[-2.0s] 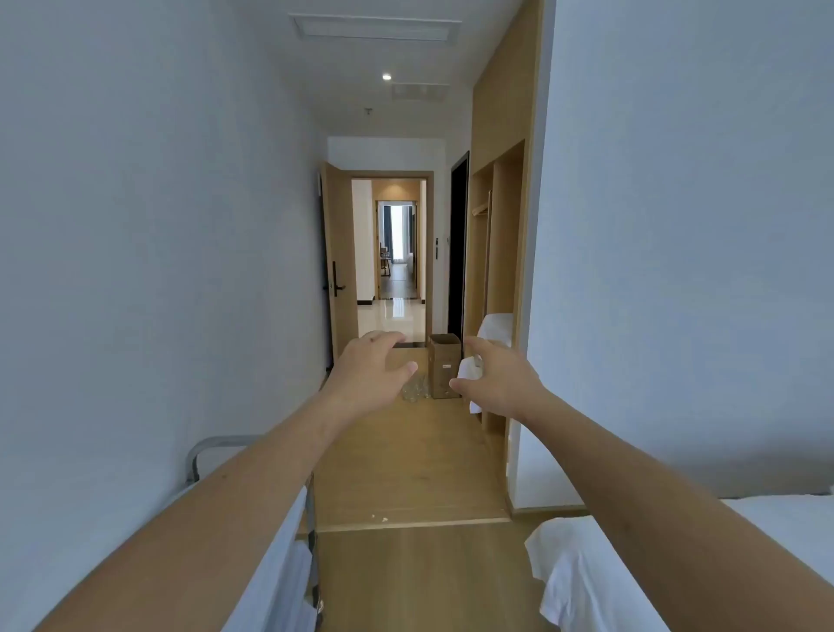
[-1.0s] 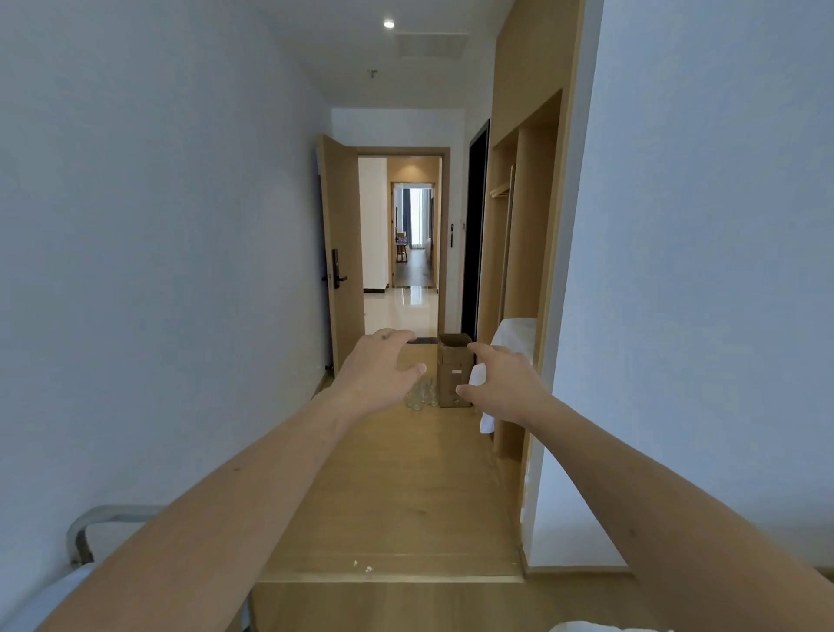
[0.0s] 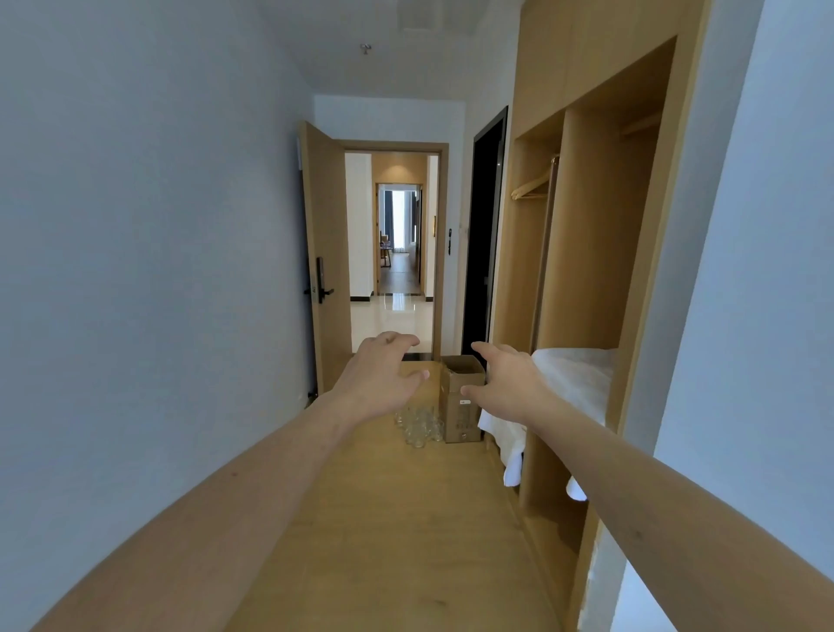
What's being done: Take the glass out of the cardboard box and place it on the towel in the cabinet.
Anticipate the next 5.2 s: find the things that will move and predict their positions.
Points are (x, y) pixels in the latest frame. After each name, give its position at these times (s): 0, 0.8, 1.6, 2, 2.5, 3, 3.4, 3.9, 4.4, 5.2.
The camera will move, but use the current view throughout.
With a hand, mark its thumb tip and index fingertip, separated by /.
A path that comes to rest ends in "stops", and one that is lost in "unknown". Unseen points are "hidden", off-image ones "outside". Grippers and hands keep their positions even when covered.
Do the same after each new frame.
left hand: (424, 367)/(416, 335) (447, 292)/(439, 277) (404, 272)/(401, 263) (408, 271)/(405, 263) (431, 259)/(427, 253) (447, 265)/(445, 260) (466, 271)/(468, 266) (492, 294)/(499, 291) (504, 314)/(513, 313) (518, 333)/(526, 333)
right hand: (464, 387)/(473, 341) (470, 307)/(474, 282) (420, 286)/(425, 273) (421, 284)/(427, 270) (441, 267)/(445, 256) (454, 274)/(460, 265) (472, 277)/(482, 271) (495, 297)/(508, 296) (507, 319)/(524, 319) (517, 340)/(533, 343)

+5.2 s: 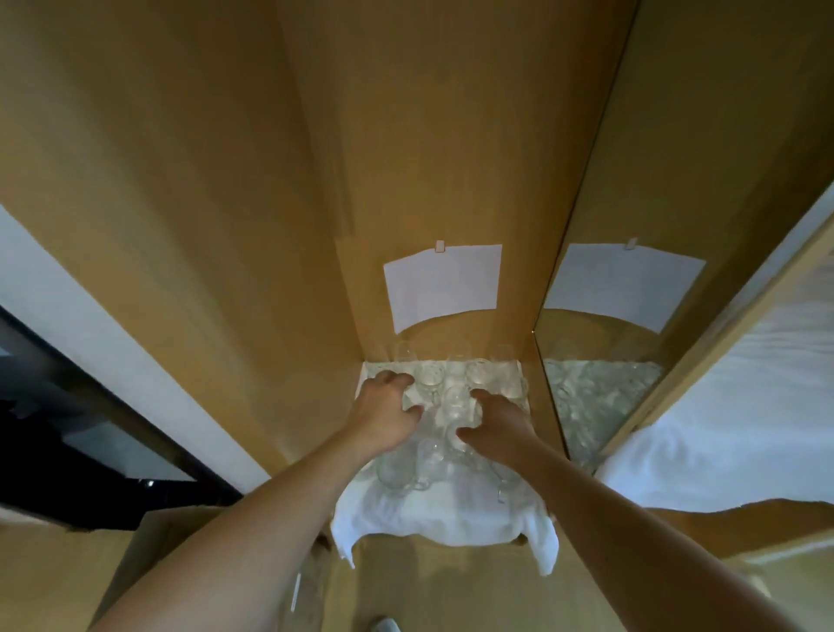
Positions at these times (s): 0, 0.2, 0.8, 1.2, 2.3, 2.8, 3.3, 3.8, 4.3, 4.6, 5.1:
dimpled glass mug: hidden hidden (397, 470) (397, 470) (397, 470) (397, 470) (397, 468) (396, 454) (380, 399) (388, 366) (607, 461)
tall clear glass tumbler: hidden hidden (428, 452) (428, 452) (428, 452) (428, 452) (428, 454) (433, 438) (442, 407) (476, 410) (772, 572)
left hand: (420, 406)/(408, 379) (406, 388)/(398, 366) (410, 392)/(402, 374) (420, 425)/(412, 405) (414, 483)/(387, 451) (412, 491)/(385, 457) (401, 491)/(384, 455) (402, 482)/(383, 442) (394, 432)/(371, 383) (413, 395)/(369, 320) (714, 522)/(570, 332)
right hand: (454, 427)/(472, 387) (437, 414)/(459, 380) (431, 413)/(449, 391) (444, 440)/(459, 419) (424, 474)/(432, 435) (425, 474)/(430, 439) (427, 475)/(433, 442) (427, 459)/(439, 425) (424, 421)/(464, 384) (452, 412)/(503, 391) (720, 546)/(812, 486)

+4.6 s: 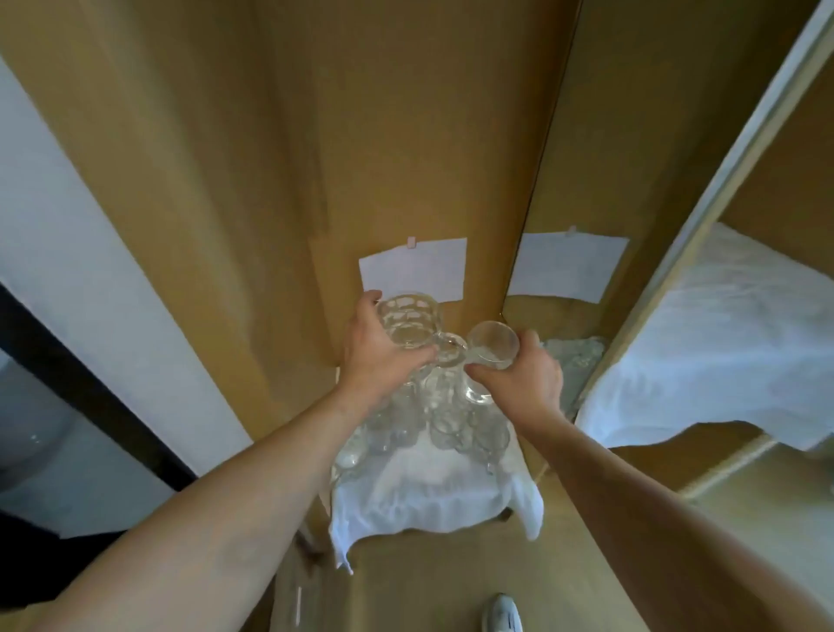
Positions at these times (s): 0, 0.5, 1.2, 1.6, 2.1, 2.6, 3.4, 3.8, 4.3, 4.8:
dimpled glass mug: (410, 328) (630, 336) outside outside (732, 211) (688, 207) (620, 251) (617, 230) (594, 209) (575, 221)
tall clear glass tumbler: (489, 358) (732, 400) outside outside (776, 244) (722, 222) (682, 237) (677, 244) (675, 211) (653, 206)
left hand: (439, 348)/(385, 292) (707, 352)/(589, 249) outside outside (771, 213)/(708, 170) (725, 206)/(660, 179) (662, 264)/(599, 252) (647, 234)/(600, 221) (611, 208)/(576, 190) (595, 215)/(567, 202)
right hand: (467, 365)/(505, 343) (703, 393)/(748, 348) outside outside (762, 232)/(779, 220) (708, 218)/(713, 208) (676, 246)/(671, 237) (679, 261)/(667, 244) (673, 207)/(667, 213) (639, 220)/(644, 192)

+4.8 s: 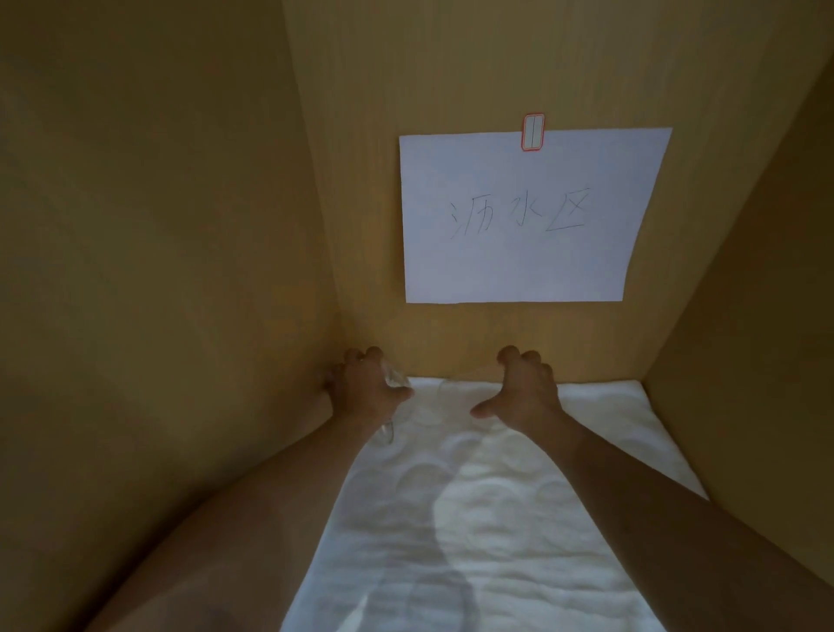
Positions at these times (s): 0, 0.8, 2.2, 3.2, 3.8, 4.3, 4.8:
tall clear glass tumbler: (503, 391) (443, 375) (441, 390) (441, 390) (441, 390) hidden hidden
left hand: (412, 392)/(380, 364) (408, 389)/(379, 336) (390, 533)/(357, 462) outside outside outside outside
right hand: (470, 413)/(502, 361) (431, 404)/(422, 335) (418, 548)/(434, 450) outside outside outside outside

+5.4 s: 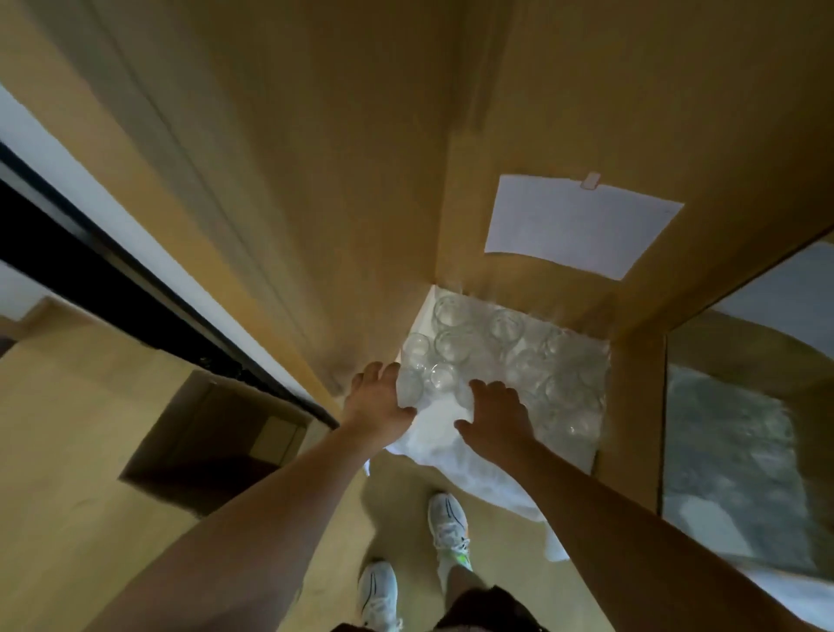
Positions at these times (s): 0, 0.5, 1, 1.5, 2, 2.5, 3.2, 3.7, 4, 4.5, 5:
dimpled glass mug: (405, 386) (405, 386) (405, 386) (405, 386) (405, 384) (419, 378) (442, 360) (482, 390) (547, 536) outside outside
tall clear glass tumbler: (443, 378) (443, 378) (443, 378) (443, 378) (446, 376) (457, 354) (535, 354) (607, 486) outside hidden hidden
left hand: (413, 409)/(396, 365) (417, 401)/(393, 365) (409, 414)/(377, 377) (397, 411)/(380, 375) (391, 405)/(386, 389) (407, 387)/(396, 378) (437, 337)/(430, 324) (469, 359)/(472, 333) (534, 500)/(549, 481) outside outside
right hand: (454, 416)/(473, 383) (444, 391)/(453, 359) (436, 396)/(442, 359) (435, 397)/(443, 363) (439, 391)/(447, 359) (443, 371)/(462, 335) (506, 350)/(567, 319) (605, 434)/(654, 412) outside unknown

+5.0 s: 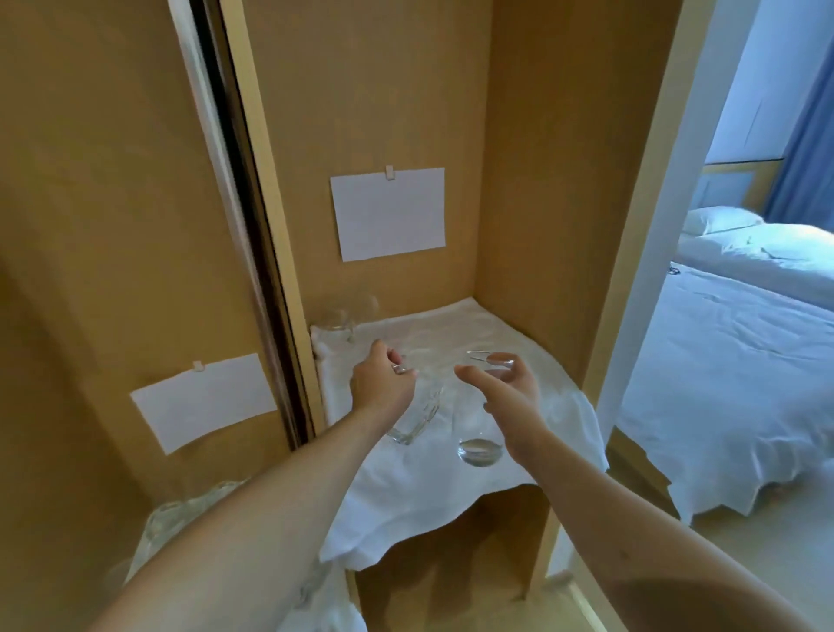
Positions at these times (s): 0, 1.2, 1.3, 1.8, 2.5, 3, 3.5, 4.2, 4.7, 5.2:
dimpled glass mug: (413, 407) (395, 349) (395, 350) (394, 349) (422, 314) (421, 305) (412, 305) stops
tall clear glass tumbler: (482, 409) (440, 335) (435, 337) (430, 339) (456, 306) (447, 301) (437, 298) stops
left hand: (410, 369)/(398, 364) (387, 334)/(378, 329) (384, 336)/(377, 329) (406, 357)/(377, 336) (416, 332)/(416, 304) (409, 308)/(423, 295) (402, 303)/(410, 292) (410, 303)/(408, 279) (420, 304)/(414, 291) (445, 301)/(432, 283)
right hand: (454, 367)/(481, 359) (417, 332)/(430, 318) (415, 338)/(432, 323) (414, 353)/(438, 334) (456, 320)/(463, 298) (451, 310)/(446, 289) (434, 304)/(428, 279) (436, 300)/(433, 270) (437, 317)/(445, 289) (467, 315)/(467, 287)

